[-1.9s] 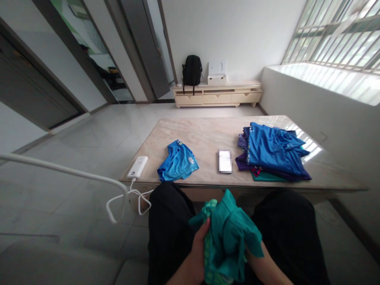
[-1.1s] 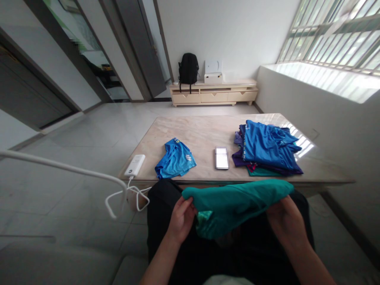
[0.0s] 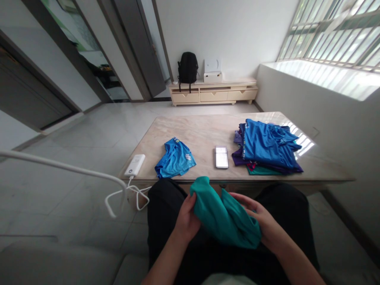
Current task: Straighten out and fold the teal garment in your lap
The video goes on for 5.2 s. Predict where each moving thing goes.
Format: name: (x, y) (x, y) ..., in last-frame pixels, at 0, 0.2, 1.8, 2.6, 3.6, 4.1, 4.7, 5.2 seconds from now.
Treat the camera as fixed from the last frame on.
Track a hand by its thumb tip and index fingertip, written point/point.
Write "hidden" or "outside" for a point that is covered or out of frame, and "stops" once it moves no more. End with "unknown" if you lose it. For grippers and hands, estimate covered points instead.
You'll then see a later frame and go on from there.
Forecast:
teal shirt: (224, 215) (227, 217) (246, 212) (233, 235) (234, 256) (226, 241) (239, 202) (235, 198)
left hand: (197, 192)/(201, 190) (202, 194)/(197, 187) (163, 194)/(166, 190) (226, 227)/(232, 213) (237, 262)/(246, 241) (231, 243)/(232, 221) (201, 185)/(204, 189) (197, 177)/(200, 178)
right hand: (239, 206)/(229, 195) (245, 200)/(242, 194) (316, 182)/(325, 176) (278, 186)/(278, 178) (246, 233)/(239, 232) (269, 196)/(268, 195) (285, 185)/(284, 173) (286, 176)/(289, 170)

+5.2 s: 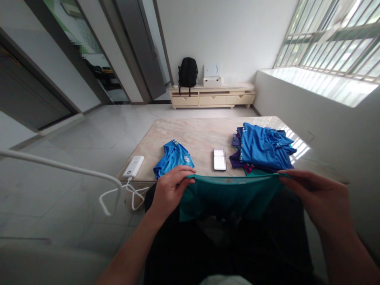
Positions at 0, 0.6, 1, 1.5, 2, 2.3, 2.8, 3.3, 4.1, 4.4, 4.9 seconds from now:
teal shirt: (230, 198) (235, 197) (238, 197) (243, 196) (241, 195) (238, 200) (229, 213) (230, 211) (232, 209) (231, 215) (233, 209)
left hand: (195, 178)/(197, 178) (199, 171)/(198, 170) (201, 171)/(202, 169) (214, 170)/(203, 167) (217, 167)/(210, 176) (227, 173)/(219, 179) (239, 190)/(235, 191) (236, 194)/(238, 191) (235, 197)/(239, 196) (231, 200)/(237, 199) (224, 187)/(230, 183)
right hand: (279, 177)/(281, 171) (290, 175)/(292, 169) (292, 174)/(293, 168) (298, 174)/(301, 168) (286, 177)/(289, 173) (267, 184)/(266, 183) (239, 192)/(240, 193) (236, 197)/(237, 192) (248, 190)/(245, 172) (245, 217)/(234, 200) (245, 196)/(238, 192)

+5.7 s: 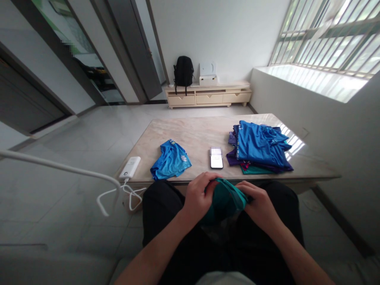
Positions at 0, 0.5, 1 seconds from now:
left hand: (216, 181)/(223, 179) (215, 169)/(218, 172) (227, 182)/(230, 180)
right hand: (238, 199)/(229, 195) (240, 195)/(241, 199) (239, 199)/(242, 203)

